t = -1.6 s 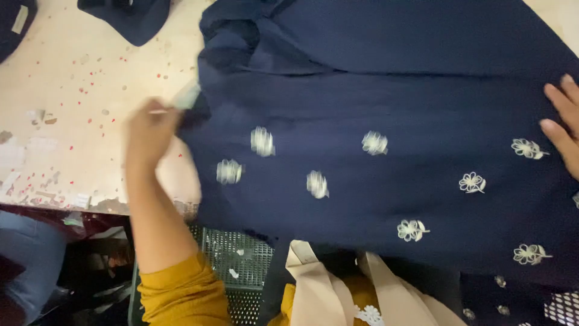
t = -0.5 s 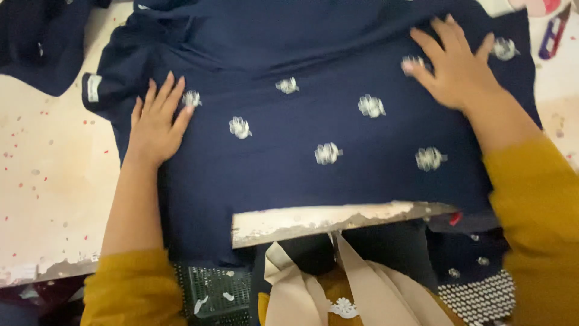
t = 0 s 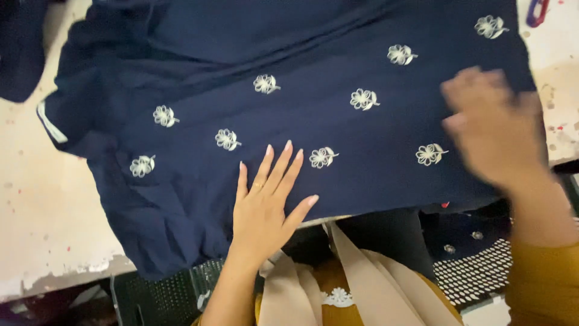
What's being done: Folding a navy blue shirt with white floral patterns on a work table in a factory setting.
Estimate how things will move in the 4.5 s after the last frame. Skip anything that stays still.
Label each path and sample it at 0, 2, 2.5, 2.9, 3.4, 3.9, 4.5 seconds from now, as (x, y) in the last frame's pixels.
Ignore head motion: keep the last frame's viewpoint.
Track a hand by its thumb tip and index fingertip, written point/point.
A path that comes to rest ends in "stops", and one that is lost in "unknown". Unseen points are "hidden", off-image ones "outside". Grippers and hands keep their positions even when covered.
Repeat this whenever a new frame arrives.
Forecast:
navy shirt with white flowers: (289, 95) (263, 114) (262, 110) (282, 108) (294, 114) (299, 107) (302, 116)
left hand: (315, 197)/(302, 154) (96, 216)/(95, 224) (152, 188)/(101, 151) (164, 212)/(105, 157) (169, 179)/(145, 151) (170, 176)/(148, 149) (168, 184)/(150, 152)

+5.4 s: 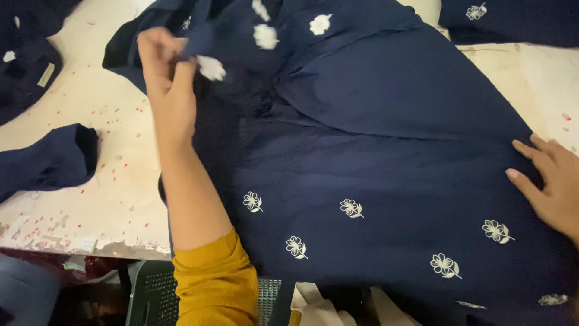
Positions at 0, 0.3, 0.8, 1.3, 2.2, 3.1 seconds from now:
navy shirt with white flowers: (357, 158) (357, 168) (333, 166) (365, 203) (377, 213) (355, 209)
navy shirt with white flowers: (172, 18) (172, 18) (172, 18) (172, 18) (172, 18) (249, 17)
left hand: (194, 68)/(185, 55) (268, 162)/(298, 142) (154, 158)/(191, 134) (87, 232)/(165, 204) (318, 150)/(323, 140) (313, 152)/(319, 140)
right hand: (510, 171)/(516, 142) (399, 109)/(369, 84) unknown

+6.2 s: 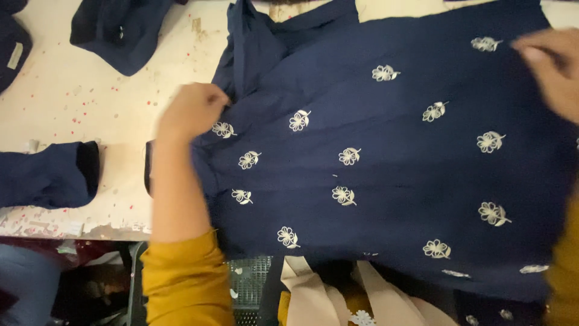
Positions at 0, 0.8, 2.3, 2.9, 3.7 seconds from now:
navy shirt with white flowers: (371, 149) (364, 149) (339, 139) (341, 145) (381, 160)
left hand: (221, 97)/(224, 102) (208, 85)/(197, 83) (245, 197)/(227, 176) (246, 197)/(227, 175) (242, 164)/(230, 173)
right hand: (511, 42)/(503, 33) (484, 77)/(492, 51) (232, 197)/(229, 168) (237, 172)/(220, 165) outside/(574, 182)

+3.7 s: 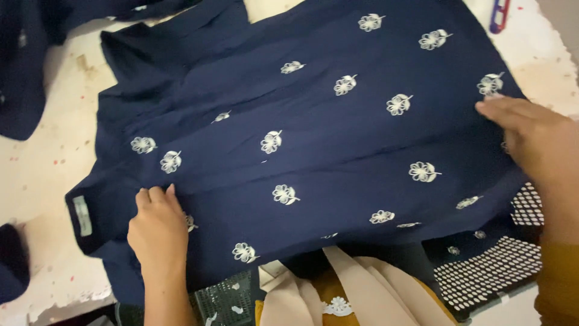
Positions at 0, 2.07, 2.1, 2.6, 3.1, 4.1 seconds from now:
navy shirt with white flowers: (303, 140) (302, 145) (300, 146) (293, 140) (297, 133) (280, 129)
left hand: (171, 188)/(162, 202) (163, 200)/(156, 197) (161, 203)/(155, 198) (133, 186)/(137, 187) (123, 163)/(133, 172) (198, 112)/(165, 86)

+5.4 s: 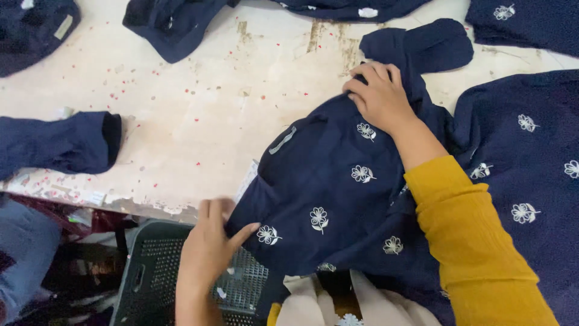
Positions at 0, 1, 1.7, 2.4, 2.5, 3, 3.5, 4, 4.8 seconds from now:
navy shirt with white flowers: (407, 186) (390, 62) (380, 142) (370, 142) (369, 143) (378, 131) (358, 113) (308, 97) (301, 112)
left hand: (257, 226)/(229, 209) (239, 62)/(241, 67) (366, 234)/(365, 182) (248, 170)/(244, 144) (248, 168)/(244, 142) (253, 138)/(228, 119) (280, 163)/(275, 134) (266, 164)/(271, 135) (297, 175)/(307, 172)
right hand: (354, 94)/(347, 93) outside (455, 202)/(464, 166) unknown

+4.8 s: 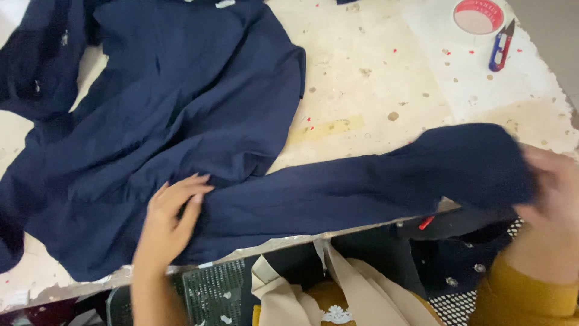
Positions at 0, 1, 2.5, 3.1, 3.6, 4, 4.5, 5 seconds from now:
navy shirt with white flowers: (176, 136) (186, 132) (199, 129) (201, 129) (202, 131) (196, 135) (168, 148) (164, 132)
left hand: (200, 199)/(213, 190) (219, 220)/(208, 174) (226, 233)/(209, 170) (225, 233)/(209, 171) (225, 232)/(210, 171) (228, 222)/(212, 167) (341, 141)/(316, 96) (309, 132)/(305, 134)
right hand: (522, 165)/(510, 143) (533, 174)/(515, 132) (493, 79)/(462, 103) (531, 160)/(499, 143) (495, 149)/(504, 146) (492, 146)/(507, 143) (339, 115)/(336, 78) (348, 120)/(343, 125)

